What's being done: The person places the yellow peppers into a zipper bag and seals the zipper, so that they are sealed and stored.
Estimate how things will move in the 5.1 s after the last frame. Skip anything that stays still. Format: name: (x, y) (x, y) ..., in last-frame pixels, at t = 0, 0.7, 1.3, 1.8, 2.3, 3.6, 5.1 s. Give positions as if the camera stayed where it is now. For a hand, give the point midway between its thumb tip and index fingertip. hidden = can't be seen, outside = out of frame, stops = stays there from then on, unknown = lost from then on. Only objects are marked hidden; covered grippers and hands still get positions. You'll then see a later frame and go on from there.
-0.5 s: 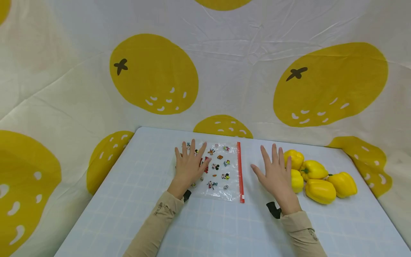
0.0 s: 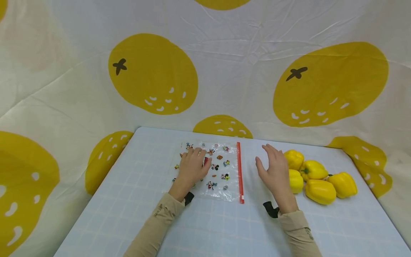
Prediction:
clear printed zipper bag with red zip: (211, 170) (206, 167) stops
left hand: (206, 157) (225, 179) (224, 184) (237, 188) (237, 189) (234, 176) (237, 183)
right hand: (261, 154) (251, 161) (246, 169) (251, 169) (250, 170) (238, 180) (240, 179)

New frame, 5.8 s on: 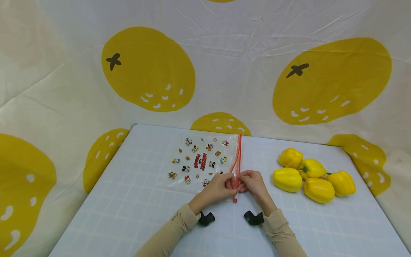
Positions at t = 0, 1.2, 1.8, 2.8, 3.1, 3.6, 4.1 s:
yellow bell pepper: (287, 179) (287, 179) (287, 179) (283, 171) (270, 161) (238, 162) (233, 160)
right hand: (238, 178) (239, 177) (251, 167) (284, 172) (269, 161) (238, 162) (238, 159)

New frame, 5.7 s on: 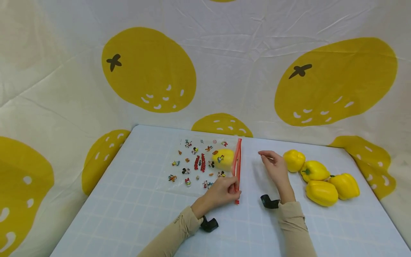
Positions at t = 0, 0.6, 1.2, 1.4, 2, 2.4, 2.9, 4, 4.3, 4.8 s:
yellow bell pepper: (293, 161) (290, 158) (290, 157) (286, 157) (273, 156) (248, 168) (241, 170) (240, 164) (237, 162) (230, 160)
right hand: (261, 155) (295, 158) (292, 157) (290, 155) (276, 151) (250, 164) (239, 172) (244, 164) (245, 166) (240, 165)

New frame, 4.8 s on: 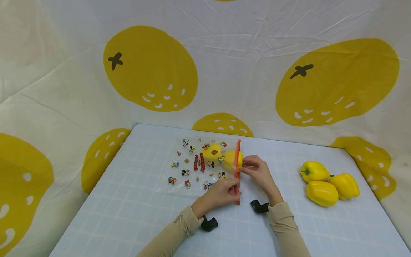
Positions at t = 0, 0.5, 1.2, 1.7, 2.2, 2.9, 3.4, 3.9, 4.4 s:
yellow bell pepper: (232, 160) (226, 159) (225, 158) stops
yellow bell pepper: (315, 171) (315, 171) (315, 171) (315, 171) (315, 171) (309, 169) (306, 168) (284, 154) (251, 167)
right hand: (241, 165) (241, 165) (241, 166) (259, 158) (305, 161) (306, 169) (304, 170) (290, 155) (255, 168)

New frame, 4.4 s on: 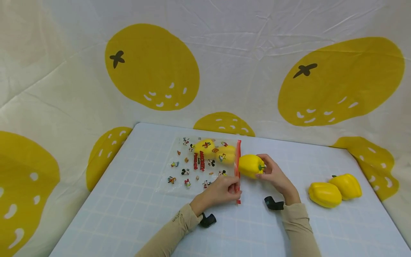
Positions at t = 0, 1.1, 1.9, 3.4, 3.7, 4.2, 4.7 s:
yellow bell pepper: (251, 166) (228, 167) (222, 166) (215, 168) stops
right hand: (255, 167) (240, 174) (239, 173) (320, 175) (327, 187) (323, 195) (320, 194)

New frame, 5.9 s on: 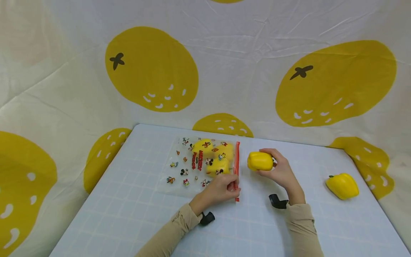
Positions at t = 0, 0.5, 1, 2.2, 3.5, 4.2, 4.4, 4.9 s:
yellow bell pepper: (261, 161) (242, 167) (236, 170) (225, 168) (220, 168) stops
right hand: (259, 162) (241, 168) (237, 172) (240, 173) (239, 172) (307, 161) (325, 162) (337, 174)

